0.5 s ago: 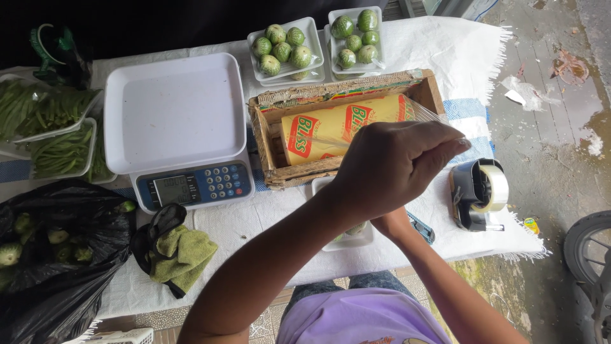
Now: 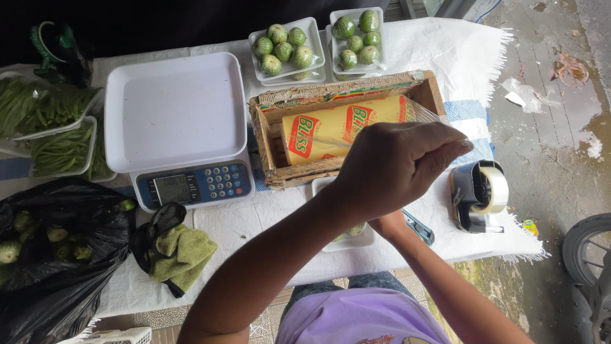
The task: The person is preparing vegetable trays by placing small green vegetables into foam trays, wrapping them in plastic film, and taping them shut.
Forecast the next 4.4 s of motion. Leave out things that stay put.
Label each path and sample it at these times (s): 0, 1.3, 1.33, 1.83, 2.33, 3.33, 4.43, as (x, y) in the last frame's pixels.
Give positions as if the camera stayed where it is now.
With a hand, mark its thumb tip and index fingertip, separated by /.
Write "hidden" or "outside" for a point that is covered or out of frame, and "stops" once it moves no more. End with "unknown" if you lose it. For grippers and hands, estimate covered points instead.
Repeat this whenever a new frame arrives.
white foam tray of small round green eggplants: (347, 227) (348, 226) (348, 226) (366, 235) (389, 205) (360, 153) (356, 160)
yellow Bliss plastic film roll: (342, 127) (347, 127) (347, 127) (352, 129) (357, 147) (353, 131) (346, 131)
left hand: (464, 151)/(464, 146) (475, 145)/(474, 139) (475, 145)/(474, 140) (480, 137)/(475, 141) (559, 147)/(512, 161) (434, 310)/(432, 310) (353, 214)/(362, 200)
right hand: (372, 227)/(377, 221) (371, 216)/(372, 221) (371, 216)/(369, 222) (395, 229)/(389, 213) (397, 188)/(386, 185) (391, 163)/(386, 144) (391, 169)/(379, 158)

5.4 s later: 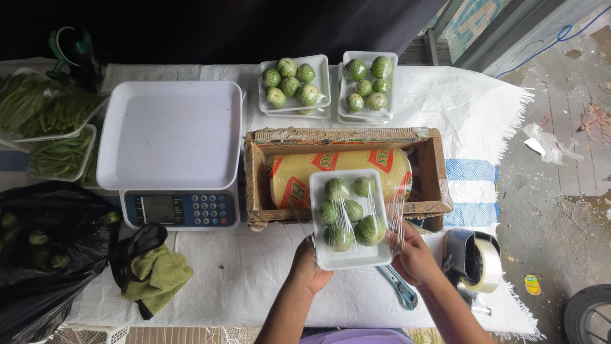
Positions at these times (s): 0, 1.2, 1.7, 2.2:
white foam tray of small round green eggplants: (349, 219) (356, 239) (360, 281) (355, 287)
left hand: (332, 236)/(337, 228) (316, 210)/(331, 214) (328, 267)/(341, 242) (336, 278)/(341, 251)
right hand: (386, 235)/(376, 208) (394, 262)/(392, 231) (401, 307)/(392, 268) (400, 284)/(394, 267)

